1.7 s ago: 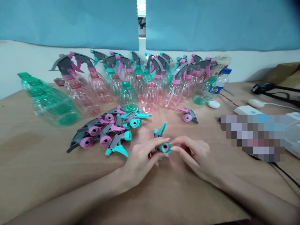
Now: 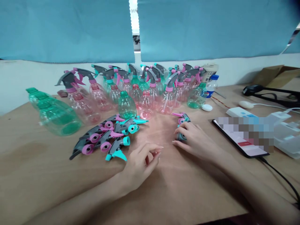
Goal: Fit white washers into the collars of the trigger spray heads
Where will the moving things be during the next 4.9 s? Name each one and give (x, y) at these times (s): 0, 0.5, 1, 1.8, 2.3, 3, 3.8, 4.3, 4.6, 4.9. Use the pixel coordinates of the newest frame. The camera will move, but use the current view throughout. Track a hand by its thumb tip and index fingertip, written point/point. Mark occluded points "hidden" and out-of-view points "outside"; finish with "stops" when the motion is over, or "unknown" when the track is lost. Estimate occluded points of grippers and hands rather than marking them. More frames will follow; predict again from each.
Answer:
teal and grey trigger spray head: (182, 130) (191, 132) stops
teal and grey trigger spray head: (118, 148) (118, 148) (118, 148) (130, 156) (165, 144) (162, 144) (156, 143) (154, 144) stops
white washer: hidden hidden hidden (131, 155) (169, 143) (163, 149) (156, 148) stops
left hand: (156, 154)/(160, 152) (161, 162)/(165, 161) (157, 167)/(163, 166) (131, 180)/(137, 177) (155, 155)/(163, 151) (157, 154)/(162, 144) (157, 152)/(157, 139) (159, 152)/(157, 146) stops
right hand: (176, 139)/(177, 136) (184, 134)/(186, 131) (189, 136)/(186, 133) (142, 161)/(138, 144) (163, 151)/(158, 140) (158, 157)/(157, 148) (162, 157)/(160, 140) (159, 163)/(157, 149) (158, 163)/(157, 149) (159, 158)/(158, 148)

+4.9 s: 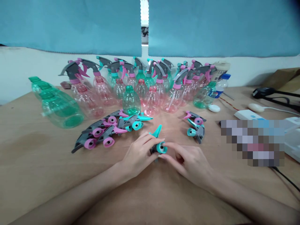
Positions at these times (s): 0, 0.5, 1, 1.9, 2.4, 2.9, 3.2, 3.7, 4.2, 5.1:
white washer: (162, 148) (160, 147) (161, 148) (164, 151) (165, 153) (167, 150) (167, 151) (170, 144) (172, 142) (169, 150)
left hand: (163, 151)/(164, 143) (162, 152)/(163, 142) (162, 152)/(164, 144) (162, 154)/(164, 150) (160, 152)/(163, 152) (160, 151)/(163, 145) (159, 148)/(162, 144) (160, 149)/(163, 143) (159, 150)/(162, 143) (163, 154)/(165, 147)
right hand: (164, 157)/(162, 146) (162, 158)/(159, 146) (161, 162)/(160, 149) (161, 165)/(161, 151) (161, 162)/(163, 157) (162, 157)/(169, 155) (165, 154)/(166, 154) (167, 149)/(173, 148) (170, 141)/(172, 137) (168, 151)/(171, 156)

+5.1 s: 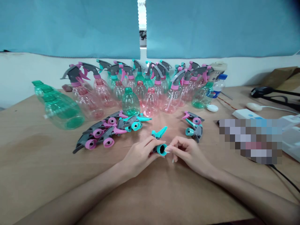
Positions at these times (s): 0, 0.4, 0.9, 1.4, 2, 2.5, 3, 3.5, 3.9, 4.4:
right hand: (166, 150)/(170, 155) (165, 148)/(166, 149) (171, 151)/(170, 140) (169, 153)/(166, 143) (167, 151)/(166, 145) (168, 152)/(169, 145) (167, 151)/(168, 146) (166, 150)/(175, 151) (164, 152)/(172, 148) (166, 155)/(170, 147)

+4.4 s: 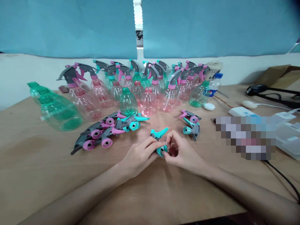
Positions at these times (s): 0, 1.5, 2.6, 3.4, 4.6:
teal and grey trigger spray head: (160, 144) (189, 127) (182, 128) stops
teal and grey trigger spray head: (126, 122) (126, 122) (142, 140) (147, 143) (148, 147)
white washer: (162, 151) (189, 132) (183, 133) stops
left hand: (161, 153)/(164, 146) (172, 136)/(177, 128) (145, 146)/(148, 143) (156, 158)/(153, 145) (158, 157)/(154, 148)
right hand: (163, 154)/(168, 146) (171, 150)/(179, 152) (164, 146)/(168, 147) (160, 157)/(157, 152) (160, 159)/(154, 153)

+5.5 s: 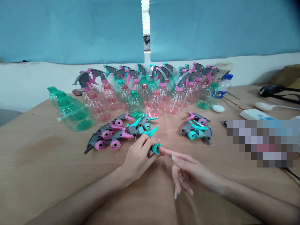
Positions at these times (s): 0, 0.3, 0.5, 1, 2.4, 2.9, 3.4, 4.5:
teal and grey trigger spray head: (153, 143) (153, 144) (154, 145) (158, 152) (164, 156) (161, 150) (160, 149) (154, 141)
white washer: (157, 149) (158, 149) (158, 150) (162, 156) (166, 162) (164, 155) (164, 156) (166, 154)
left hand: (158, 148)/(157, 145) (161, 151)/(158, 146) (164, 155)/(160, 147) (167, 162)/(165, 153) (171, 170)/(164, 161) (168, 159)/(164, 152) (168, 160)/(164, 151) (164, 150)/(158, 142)
right hand: (170, 158)/(157, 149) (170, 159)/(157, 150) (167, 165)/(157, 151) (165, 174)/(163, 161) (164, 172)/(163, 164) (165, 163)/(170, 165) (166, 159)/(167, 160) (169, 154)/(168, 157)

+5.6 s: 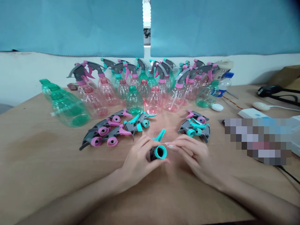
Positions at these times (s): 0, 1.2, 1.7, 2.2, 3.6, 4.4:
teal and grey trigger spray head: (158, 148) (162, 153) (162, 154) (162, 154) (163, 154) (161, 126)
white washer: (168, 145) (166, 158) (165, 160) (165, 159) (166, 160) (161, 130)
left hand: (169, 161)/(163, 149) (173, 169)/(167, 154) (173, 167)/(168, 155) (173, 167)/(169, 155) (168, 162)/(169, 157) (166, 134)/(163, 125)
right hand: (175, 148)/(168, 150) (174, 158)/(169, 154) (172, 163)/(170, 159) (171, 162)/(168, 158) (169, 160)/(167, 161) (180, 143)/(181, 141)

